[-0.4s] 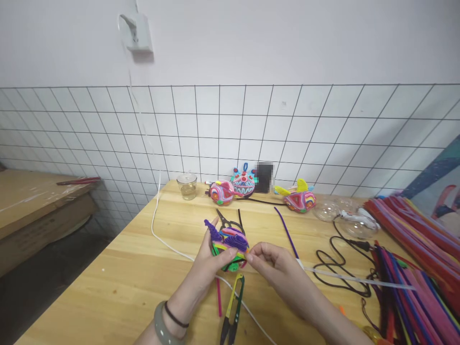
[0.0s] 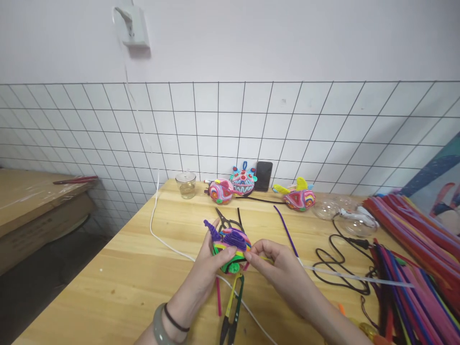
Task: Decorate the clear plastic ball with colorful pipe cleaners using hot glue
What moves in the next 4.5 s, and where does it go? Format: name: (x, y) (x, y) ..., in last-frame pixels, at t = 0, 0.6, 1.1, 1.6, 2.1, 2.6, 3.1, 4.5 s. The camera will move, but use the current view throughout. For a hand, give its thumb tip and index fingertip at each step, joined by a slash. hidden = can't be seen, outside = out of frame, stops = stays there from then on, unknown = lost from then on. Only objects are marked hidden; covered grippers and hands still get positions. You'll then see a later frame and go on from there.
long yellow pipe cleaner: (252, 254) (247, 255) (243, 256) (241, 256) (235, 251) (241, 245) (244, 243) (247, 241)
left hand: (234, 246)/(219, 221) (235, 246)/(217, 222) (237, 247)/(228, 231) (238, 248)/(221, 224) (237, 248)/(219, 222) (223, 233)/(229, 222) (227, 237)/(226, 223) (231, 241)/(229, 231)
right hand: (243, 251)/(248, 264) (244, 253)/(248, 265) (242, 254)/(248, 265) (241, 254)/(249, 261) (241, 250)/(246, 245) (249, 244)/(252, 241) (250, 242)/(253, 242) (252, 239)/(254, 247)

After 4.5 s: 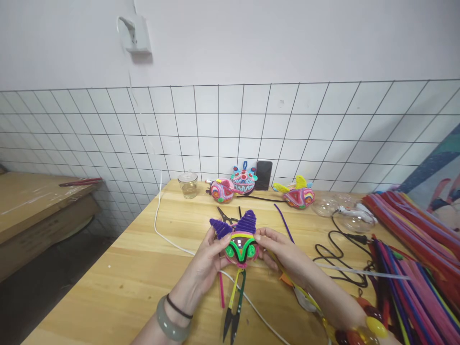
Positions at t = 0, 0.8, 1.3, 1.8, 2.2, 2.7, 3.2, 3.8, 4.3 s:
decorated plastic ball with purple fins: (241, 245) (240, 243) (242, 245) (242, 245) (240, 244) (235, 238) (229, 233) (224, 228) (235, 238)
long yellow pipe cleaner: (248, 237) (249, 235) (251, 236) (253, 237) (251, 236) (272, 239) (271, 235) (264, 222) (302, 249)
left hand: (233, 236)/(231, 227) (227, 229)/(235, 226) (233, 238)/(236, 226) (233, 238)/(231, 224) (231, 238)/(229, 222) (225, 231)/(226, 220) (220, 228)/(223, 220) (214, 224)/(223, 223) (225, 230)/(235, 229)
right hand: (253, 234)/(255, 242) (254, 233)/(257, 242) (254, 232)/(258, 240) (255, 233)/(258, 241) (254, 234)/(257, 240) (291, 210)/(276, 221) (287, 214)/(289, 236) (284, 220)/(297, 239) (253, 243)/(250, 234)

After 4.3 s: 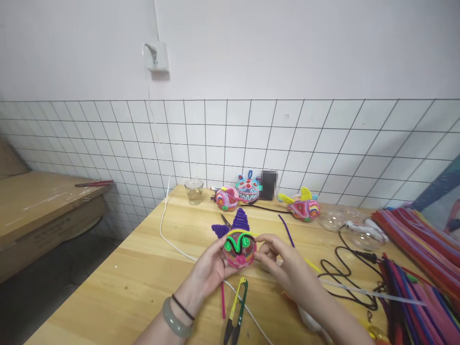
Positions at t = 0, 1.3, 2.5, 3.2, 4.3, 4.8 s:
decorated plastic ball with purple fins: (238, 246) (232, 239) (234, 240) (248, 255) (250, 259) (266, 237)
long yellow pipe cleaner: (305, 261) (264, 227) (271, 233) (254, 247) (263, 250) (280, 229)
left hand: (229, 237)/(239, 237) (223, 233)/(228, 230) (225, 235)/(230, 232) (241, 248)/(241, 235) (240, 245)/(244, 238) (226, 233)/(232, 229)
right hand: (256, 251)/(253, 243) (280, 235)/(277, 238) (294, 238)/(290, 209) (258, 248)/(246, 234) (255, 255)/(244, 242) (274, 234)/(261, 229)

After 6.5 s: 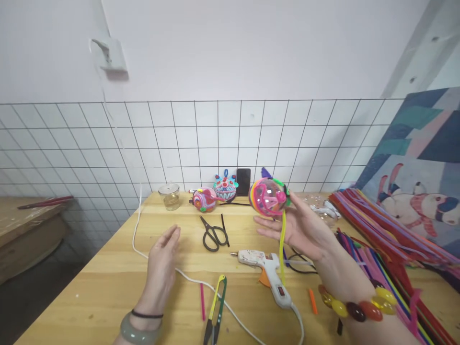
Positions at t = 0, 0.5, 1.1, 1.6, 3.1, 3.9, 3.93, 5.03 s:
decorated plastic ball with purple fins: (268, 196) (221, 250) (227, 256) (223, 261) (171, 233) (161, 232) (161, 231) (189, 245)
long yellow pipe cleaner: (282, 244) (242, 246) (238, 248) (238, 248) (197, 197) (176, 196) (175, 196) (223, 218)
black scissors: (212, 233) (212, 233) (212, 233) (212, 233) (212, 233) (203, 233) (203, 232) (234, 274)
left hand: (179, 231)/(174, 227) (189, 238)/(199, 221) (185, 236)/(194, 220) (205, 260)/(213, 230) (158, 227)/(173, 220) (148, 226)/(156, 222) (148, 226)/(156, 221) (183, 232)/(190, 229)
right hand: (286, 192)/(265, 194) (225, 256)/(222, 228) (227, 268)/(227, 223) (226, 267)/(226, 224) (249, 223)/(247, 213) (200, 239)/(204, 232) (200, 238)/(204, 231) (228, 287)/(227, 262)

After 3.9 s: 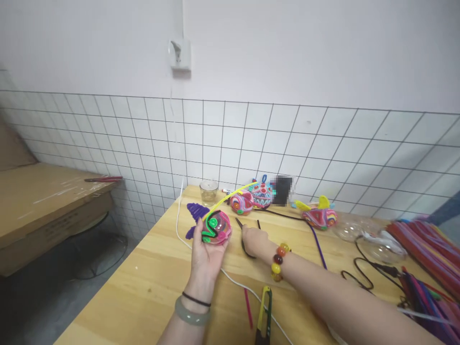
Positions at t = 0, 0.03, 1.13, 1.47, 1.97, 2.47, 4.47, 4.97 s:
decorated plastic ball with purple fins: (215, 227) (215, 226) (250, 248) (254, 250) (259, 254) (267, 259) (259, 253) (255, 250)
long yellow pipe cleaner: (230, 196) (230, 195) (286, 229) (289, 235) (300, 240) (308, 246) (277, 216) (269, 230)
black scissors: (244, 236) (244, 235) (300, 291) (289, 284) (296, 286) (298, 293) (304, 283) (293, 286)
left hand: (204, 219)/(210, 216) (204, 219)/(211, 216) (245, 233)/(249, 232) (251, 237)/(255, 236) (234, 229)/(253, 226) (265, 248)/(267, 243) (265, 247)/(252, 231) (264, 246)/(242, 230)
right hand: (239, 240)/(242, 234) (239, 240)/(242, 233) (289, 302)/(284, 275) (280, 286)/(277, 261) (284, 284)/(281, 266) (284, 288)/(280, 269) (285, 276)/(290, 296) (278, 279)/(286, 298)

